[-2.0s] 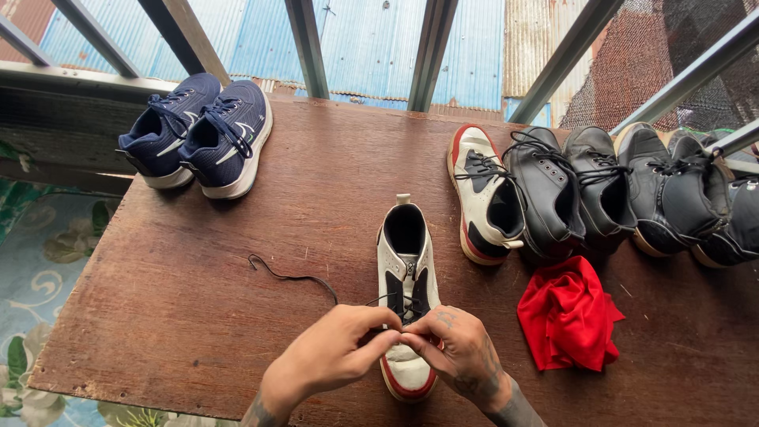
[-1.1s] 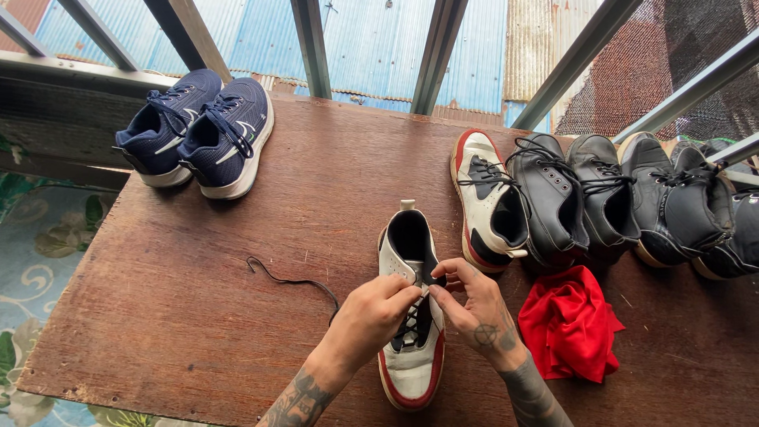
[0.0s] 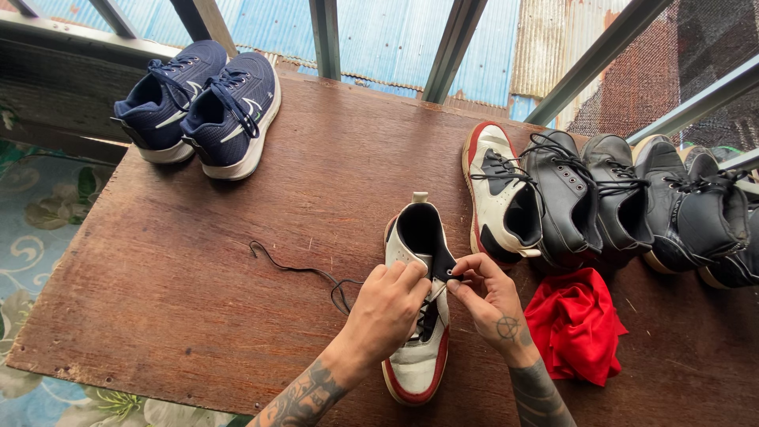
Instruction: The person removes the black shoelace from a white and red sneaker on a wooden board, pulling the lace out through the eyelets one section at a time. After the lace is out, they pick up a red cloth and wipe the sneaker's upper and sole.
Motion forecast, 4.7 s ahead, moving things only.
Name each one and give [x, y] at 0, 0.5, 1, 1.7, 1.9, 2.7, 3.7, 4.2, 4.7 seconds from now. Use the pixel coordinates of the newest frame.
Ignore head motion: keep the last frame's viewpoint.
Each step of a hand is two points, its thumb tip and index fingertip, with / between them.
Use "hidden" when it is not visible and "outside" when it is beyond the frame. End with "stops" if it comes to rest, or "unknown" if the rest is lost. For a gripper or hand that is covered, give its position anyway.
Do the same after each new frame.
black shoelace: [421, 313] [422, 313] [430, 301] [424, 305] [423, 305] [417, 306] [422, 299] [418, 298] [415, 297]
left hand: [418, 296]/[425, 285] [427, 299]/[432, 291] [417, 302]/[421, 294] [399, 307]/[397, 299] [398, 301]/[397, 297] [356, 293]/[349, 294] [410, 280]/[415, 271] [401, 277]/[404, 271] [404, 285]/[409, 268]
right hand: [451, 285]/[453, 275] [445, 299]/[444, 285] [596, 276]/[588, 279] [480, 300]/[482, 295] [475, 299]/[478, 288] [470, 308]/[473, 301] [435, 288]/[426, 273] [432, 291]/[424, 280] [424, 285]/[426, 275]

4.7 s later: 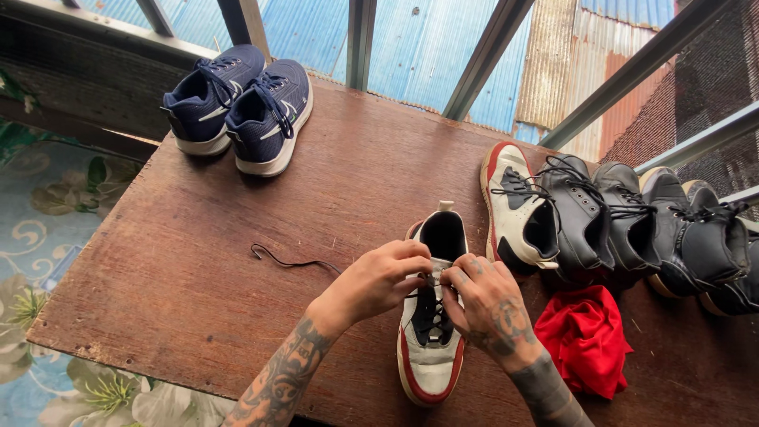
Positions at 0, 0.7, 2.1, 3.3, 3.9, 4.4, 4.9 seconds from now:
black shoelace: [434, 299] [431, 296] [434, 305] [401, 303] [370, 292] [443, 304] [444, 300]
left hand: [424, 286]/[430, 270] [418, 289]/[427, 258] [419, 289]/[414, 281] [410, 311]/[417, 282] [308, 212]/[321, 202] [431, 274]/[441, 260] [448, 274]/[457, 265]
right hand: [443, 288]/[446, 279] [437, 287]/[435, 273] [458, 295]/[445, 294] [411, 298]/[412, 295] [407, 343]/[402, 331] [459, 283]/[453, 261] [464, 287]/[462, 273]

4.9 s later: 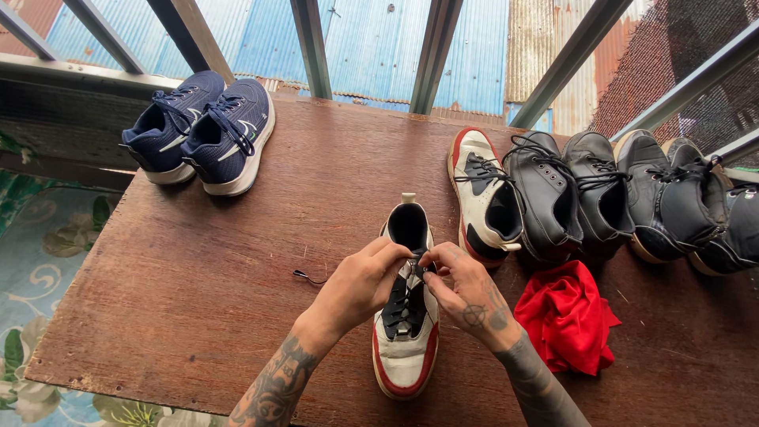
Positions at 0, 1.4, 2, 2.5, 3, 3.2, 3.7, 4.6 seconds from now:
left hand: [404, 265]/[412, 256] [418, 283]/[409, 283] [400, 274]/[397, 283] [400, 275]/[400, 282] [406, 279]/[407, 276] [408, 275]/[410, 276] [411, 269]/[411, 271] [393, 261]/[406, 248]
right hand: [427, 276]/[425, 262] [435, 276]/[423, 260] [436, 274]/[423, 259] [434, 275]/[422, 259] [435, 275]/[424, 258] [434, 274]/[430, 252] [441, 273]/[425, 267] [527, 259]/[529, 252]

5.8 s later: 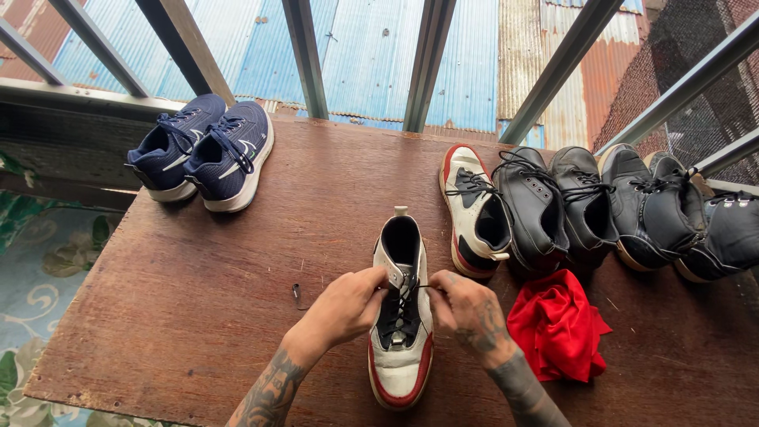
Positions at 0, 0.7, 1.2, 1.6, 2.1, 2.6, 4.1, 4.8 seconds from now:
black shoelace: [402, 299] [402, 302] [402, 301] [403, 302] [398, 296] [397, 300] [394, 292] [391, 281]
left hand: [385, 292]/[382, 288] [382, 297]/[380, 290] [382, 291]/[375, 287] [391, 287]/[409, 258] [383, 286]/[390, 275] [385, 289]/[389, 275] [369, 276]/[368, 263] [342, 236]/[340, 238]
right hand: [430, 286]/[432, 286] [438, 296]/[439, 282] [432, 293]/[432, 288] [448, 283]/[432, 272] [400, 269]/[397, 254] [395, 272]/[393, 266] [426, 292]/[404, 272] [416, 293]/[400, 274]

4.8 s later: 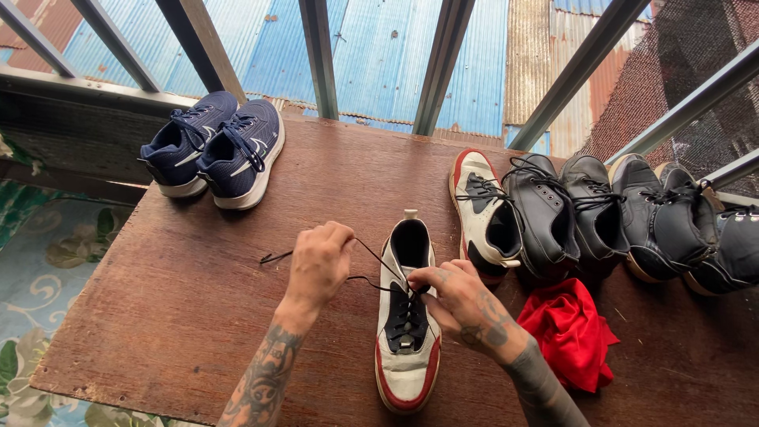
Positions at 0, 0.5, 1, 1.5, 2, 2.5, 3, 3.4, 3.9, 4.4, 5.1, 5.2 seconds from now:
black shoelace: [401, 285] [385, 269] [385, 286] [380, 283] [365, 288] [401, 319] [405, 298] [407, 315] [410, 299] [415, 302] [416, 311] [417, 312]
left hand: [352, 238]/[350, 240] [370, 261]/[367, 255] [383, 294]/[380, 283] [375, 296]/[363, 311] [291, 254]/[322, 274] [378, 310]/[390, 316] [376, 305]/[399, 297] [415, 302]/[417, 299] [414, 272]/[411, 270] [425, 279]/[417, 277] [429, 283]/[423, 284] [428, 284]/[423, 284]
right hand: [427, 299]/[411, 278] [395, 296]/[398, 293] [390, 292]/[395, 289] [390, 292]/[393, 288] [393, 295]/[396, 293] [398, 303]/[390, 282] [426, 276]/[425, 279] [416, 288]/[420, 296] [421, 284]/[418, 275] [436, 288]/[435, 271] stops

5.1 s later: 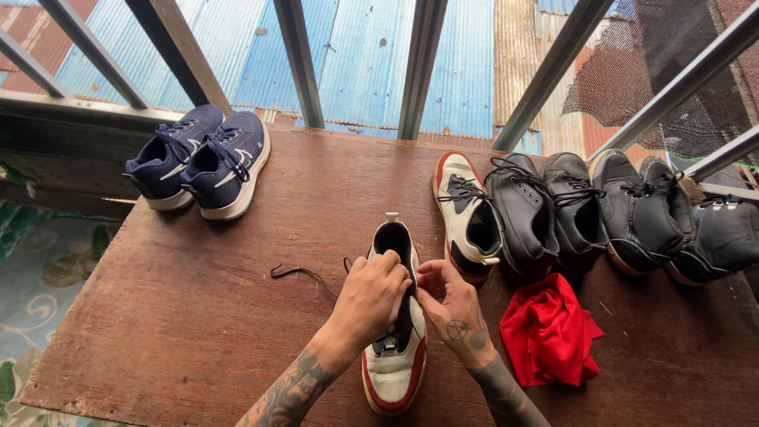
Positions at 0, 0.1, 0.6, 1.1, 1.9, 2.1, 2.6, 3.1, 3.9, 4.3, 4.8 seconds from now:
black shoelace: [398, 311] [400, 311] [404, 293] [402, 291] [394, 303] [394, 297] [395, 306] [400, 327] [405, 305] [408, 297] [403, 302]
left hand: [410, 282]/[404, 283] [409, 283]/[404, 283] [385, 277]/[395, 269] [384, 288]/[396, 272] [370, 282]/[367, 282] [352, 282]/[349, 280] [366, 299]/[356, 308] [391, 279]/[407, 290] [415, 256]/[425, 244] [416, 246]/[422, 231] [430, 268]/[424, 257]
right hand: [418, 289]/[418, 272] [416, 290]/[418, 269] [511, 309]/[508, 294] [445, 289]/[445, 289] [424, 285]/[426, 286] [442, 287]/[445, 288] [450, 299]/[450, 313] [454, 273]/[431, 279] [440, 240]/[434, 226] [431, 251]/[422, 233] [438, 239]/[442, 229]

